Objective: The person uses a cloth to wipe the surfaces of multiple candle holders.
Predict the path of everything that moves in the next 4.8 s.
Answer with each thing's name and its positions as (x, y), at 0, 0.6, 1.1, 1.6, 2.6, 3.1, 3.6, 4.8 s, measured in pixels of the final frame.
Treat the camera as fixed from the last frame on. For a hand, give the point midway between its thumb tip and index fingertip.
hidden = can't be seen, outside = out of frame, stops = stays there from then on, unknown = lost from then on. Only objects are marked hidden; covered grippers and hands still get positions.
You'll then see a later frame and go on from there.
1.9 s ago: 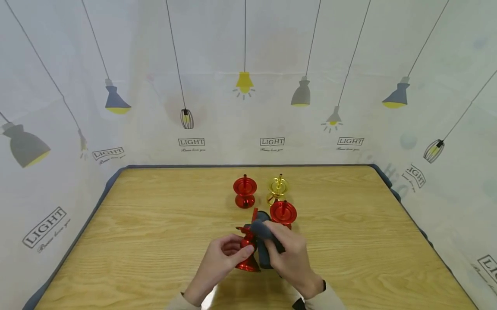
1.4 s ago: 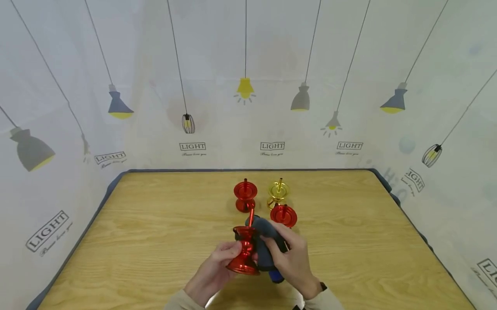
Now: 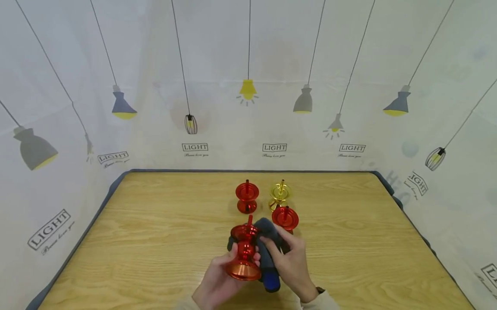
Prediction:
red candle holder: (245, 251) (249, 255) (250, 252) (237, 237) (248, 249) (249, 244) (246, 246) (246, 237)
gray and blue cloth: (266, 251) (264, 247) (273, 251) (268, 253) (267, 264) (265, 263) (264, 264) (264, 256)
left hand: (249, 236) (256, 247) (253, 240) (243, 229) (247, 235) (249, 235) (249, 236) (247, 229)
right hand: (261, 228) (261, 233) (266, 228) (269, 231) (262, 241) (265, 242) (263, 238) (262, 231)

